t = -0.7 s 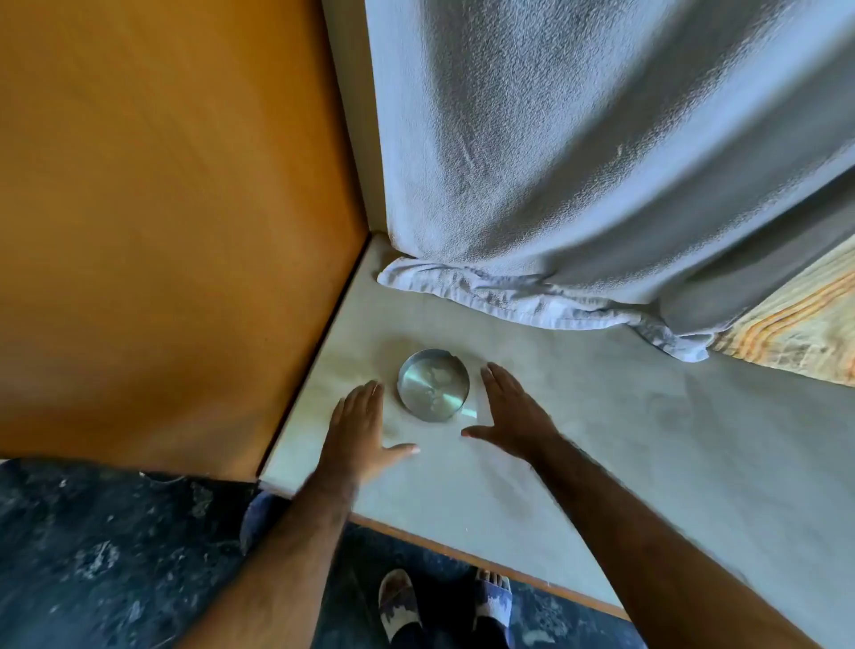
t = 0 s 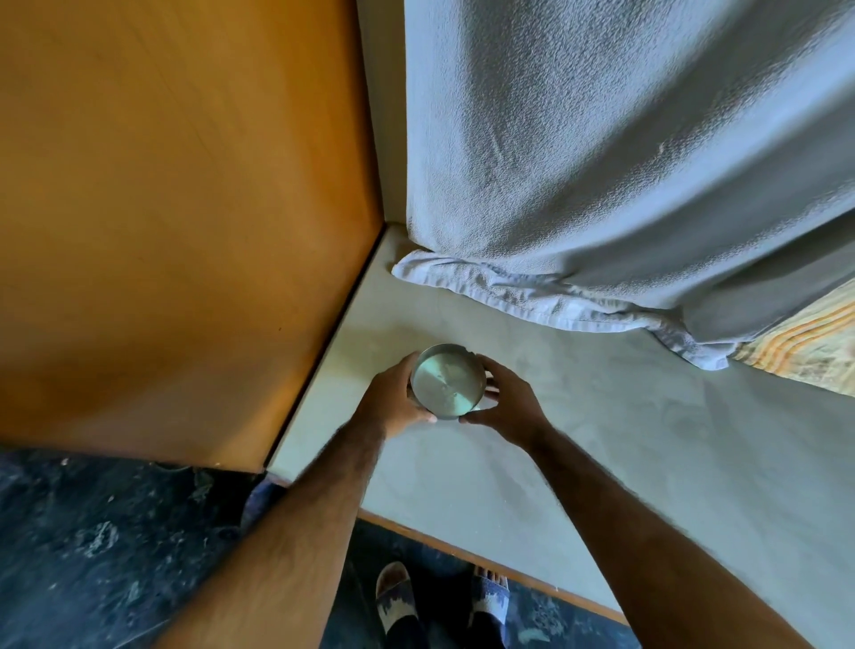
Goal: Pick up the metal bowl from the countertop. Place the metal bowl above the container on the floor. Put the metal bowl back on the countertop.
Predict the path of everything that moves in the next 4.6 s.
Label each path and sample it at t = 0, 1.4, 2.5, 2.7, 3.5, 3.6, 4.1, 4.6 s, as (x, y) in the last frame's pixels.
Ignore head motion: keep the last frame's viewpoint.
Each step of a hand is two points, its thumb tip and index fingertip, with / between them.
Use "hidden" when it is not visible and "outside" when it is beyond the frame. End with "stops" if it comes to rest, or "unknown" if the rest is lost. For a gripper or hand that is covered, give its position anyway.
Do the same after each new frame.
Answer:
round metal bowl: (448, 381) (328, 540) (232, 518) (262, 510) (275, 513) (275, 516) (260, 529) (251, 534)
left hand: (441, 424)/(427, 358) (304, 603)/(287, 501) (216, 536)/(209, 510) (248, 515)/(245, 513) (259, 508)/(257, 515) (260, 516)/(257, 520) (243, 552)/(239, 533) (214, 543)/(217, 541)
right hand: (460, 427)/(475, 362) (366, 589)/(368, 495) (250, 534)/(265, 507) (277, 504)/(284, 504) (291, 501)/(303, 503) (292, 508)/(300, 510) (279, 509)/(290, 509) (283, 534)/(274, 522)

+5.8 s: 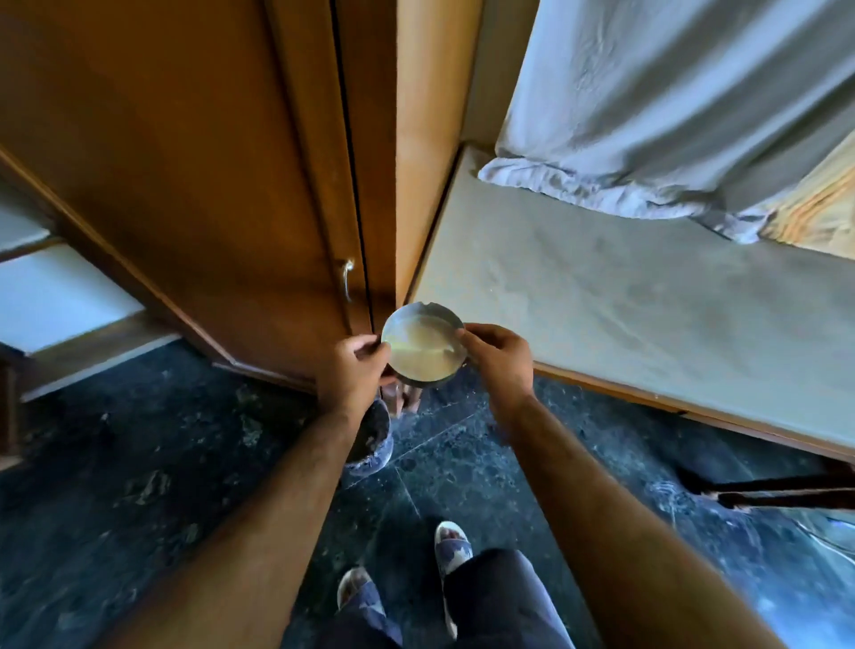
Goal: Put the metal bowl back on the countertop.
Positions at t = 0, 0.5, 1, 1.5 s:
round metal bowl: (423, 344) (541, 264) (553, 257) (550, 258)
left hand: (386, 350)/(381, 341) (511, 271)/(497, 265) (529, 255)/(518, 253) (532, 260)/(518, 262)
right hand: (459, 333)/(460, 332) (571, 258)/(572, 253) (581, 258)/(582, 253) (580, 253)/(578, 252)

